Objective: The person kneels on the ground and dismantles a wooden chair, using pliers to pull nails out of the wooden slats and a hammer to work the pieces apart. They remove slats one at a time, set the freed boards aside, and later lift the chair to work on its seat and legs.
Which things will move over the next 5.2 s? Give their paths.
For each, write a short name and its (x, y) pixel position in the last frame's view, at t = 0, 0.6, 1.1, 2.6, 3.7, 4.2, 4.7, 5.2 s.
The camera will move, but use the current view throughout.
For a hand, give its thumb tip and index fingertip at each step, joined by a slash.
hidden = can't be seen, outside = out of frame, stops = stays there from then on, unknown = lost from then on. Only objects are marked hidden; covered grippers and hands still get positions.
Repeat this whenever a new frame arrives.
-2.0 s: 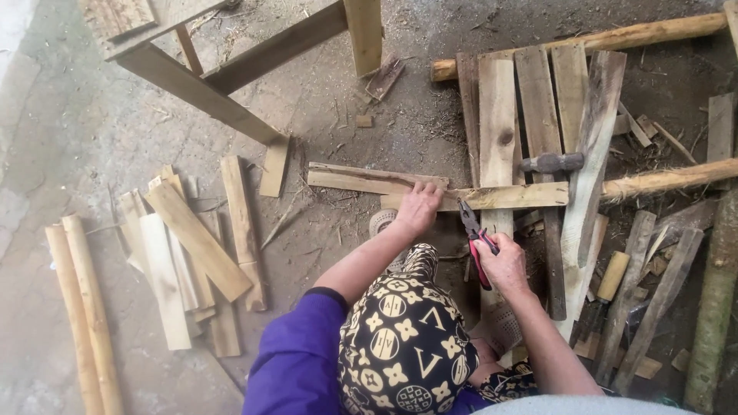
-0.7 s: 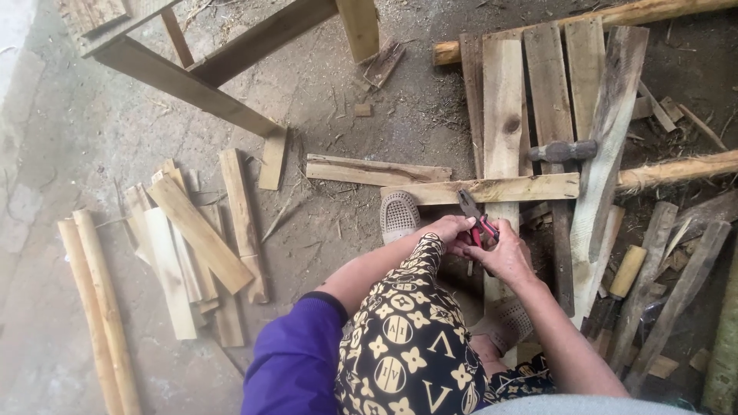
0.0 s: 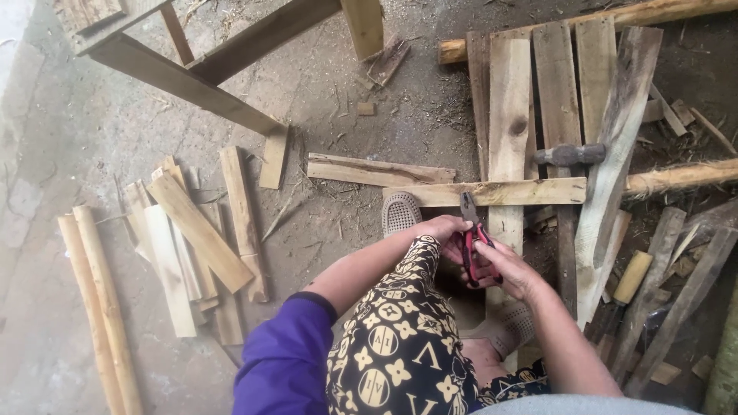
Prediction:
red and black pliers: (475, 233) (467, 225) (466, 228) (476, 218) (483, 217) (470, 232) (465, 224) (461, 227)
left hand: (473, 221)/(470, 231) (465, 217)/(463, 233) (461, 214)/(457, 231) (456, 218)/(456, 186) (436, 210)/(443, 176) (457, 221)/(451, 221) (456, 233)/(458, 237) (458, 223)/(463, 231)
right hand: (477, 242)/(471, 241) (480, 233)/(477, 235) (476, 226)/(466, 228) (482, 213)/(464, 225) (481, 238)/(495, 239) (481, 228)/(455, 230) (477, 231)/(466, 241) (474, 224)/(470, 228)

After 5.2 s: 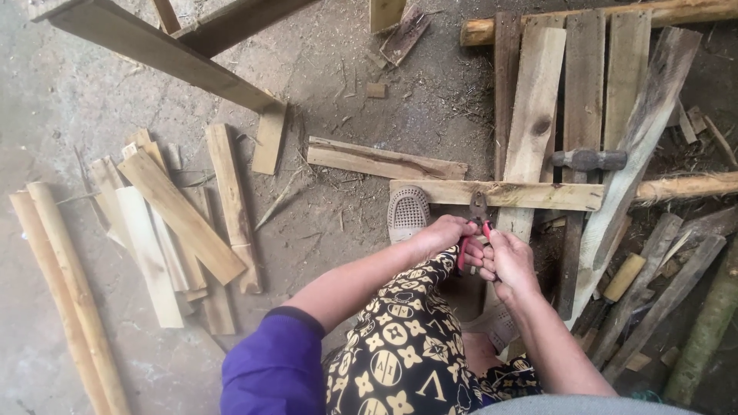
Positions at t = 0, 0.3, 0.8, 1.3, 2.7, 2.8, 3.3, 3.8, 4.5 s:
red and black pliers: (476, 228) (478, 230) (480, 229) (491, 246) (501, 222) (511, 232) (552, 267) (576, 270) (520, 235)
pale wooden slat with nails: (496, 195) (496, 195) (496, 195) (496, 195) (501, 189) (503, 189) (581, 146) (579, 177) (511, 155)
left hand: (473, 224)/(475, 231) (475, 223)/(477, 231) (478, 223)/(481, 228) (471, 245)/(511, 202) (457, 204)/(467, 171) (459, 198)/(471, 175) (494, 202)/(507, 160) (522, 202)/(559, 208) (482, 220)/(474, 174)
right hand: (493, 229)/(486, 231) (495, 228)/(493, 229) (493, 220)/(482, 233) (498, 213)/(478, 224) (503, 236)/(508, 247) (508, 246)/(500, 257) (538, 277)/(530, 269) (559, 286)/(559, 269) (509, 256)/(534, 241)

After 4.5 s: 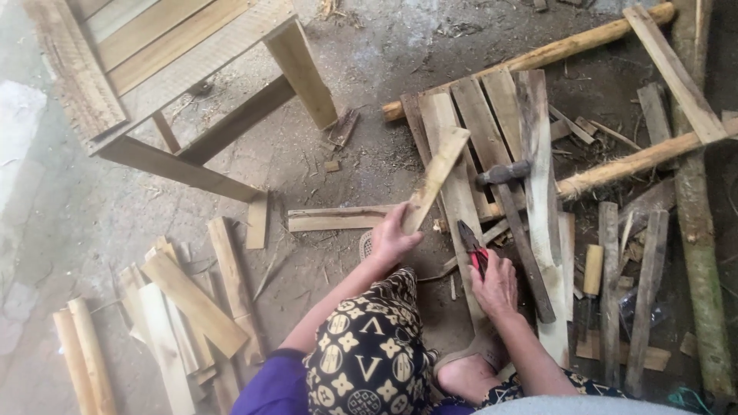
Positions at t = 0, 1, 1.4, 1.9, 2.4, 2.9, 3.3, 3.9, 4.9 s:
hammer with dark wooden handle: (512, 211) (506, 207) (506, 192) (478, 203) (444, 194) (394, 198) (385, 191) (379, 194) (378, 190)
pale wooden slat with nails: (434, 182) (458, 178) (454, 162) (454, 167) (374, 160) (375, 175) (372, 177) (372, 176) (373, 183)
left hand: (426, 236)/(412, 203) (438, 230)/(427, 210) (426, 194)/(420, 172) (418, 210)/(413, 187) (366, 219)/(350, 201) (357, 220)/(344, 197) stops
right hand: (470, 270)/(488, 252) (496, 242)/(505, 242) (496, 220)/(502, 217) (482, 234)/(484, 232) (450, 223)/(452, 213) (402, 221)/(409, 211) (392, 213)/(393, 199) (386, 214)/(397, 212) (384, 213)/(389, 213)

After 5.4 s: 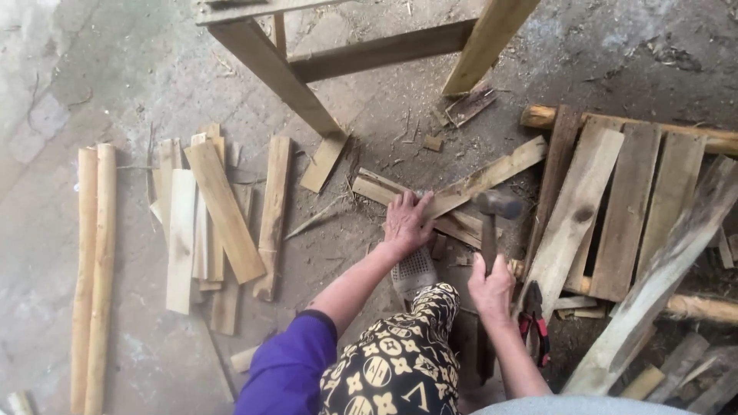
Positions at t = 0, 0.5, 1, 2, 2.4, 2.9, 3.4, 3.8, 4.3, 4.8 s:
hammer with dark wooden handle: (489, 236) (512, 257) (516, 260) (512, 244) (511, 244) (506, 246) (507, 245) (508, 245) (509, 241) (511, 236)
pale wooden slat with nails: (470, 186) (450, 182) stops
left hand: (433, 224)/(431, 195) (478, 212)/(471, 203) (474, 200)/(475, 196) (487, 212)/(485, 211) (485, 215)/(482, 214) (484, 214)/(481, 214) stops
right hand: (478, 258)/(481, 261) (497, 275)/(497, 288) (497, 280)/(498, 291) (497, 263)/(502, 273) (497, 265)/(501, 274) (495, 267)/(502, 274) (497, 266)/(505, 272) (499, 268)/(506, 275) (498, 263)/(505, 272) (502, 260)/(510, 267)

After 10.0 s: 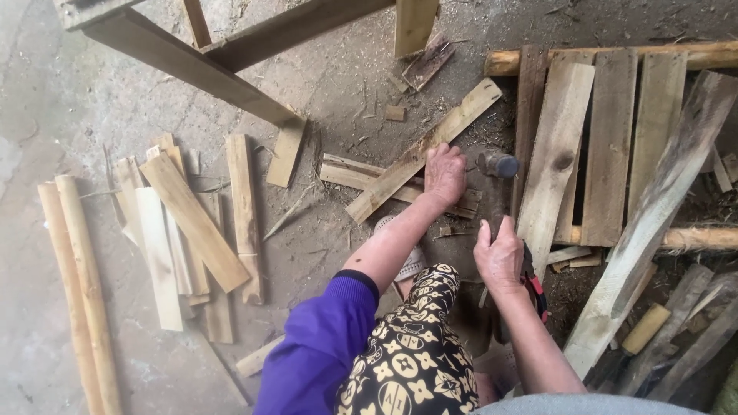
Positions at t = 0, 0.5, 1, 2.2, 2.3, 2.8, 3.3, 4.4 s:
hammer with dark wooden handle: (494, 199) (493, 199) (484, 202) (501, 212) (499, 213) (496, 219) (508, 230) hidden
pale wooden slat with nails: (421, 151) (421, 151) (421, 151) (421, 151) (421, 151) (426, 152) (432, 165) (567, 206)
left hand: (461, 168)/(461, 169) (461, 169)/(461, 169) (462, 169)/(460, 169) (460, 176)/(457, 173) (448, 177)/(446, 180) (424, 186)/(422, 178) (420, 188)/(424, 165) (240, 261)/(221, 229)
right hand: (484, 225)/(493, 227) (480, 224)/(488, 227) (477, 224)/(489, 229) (487, 233)/(486, 247) (483, 241)/(494, 244) (484, 262)/(504, 237) (476, 261)/(482, 246) (540, 207)/(577, 157)

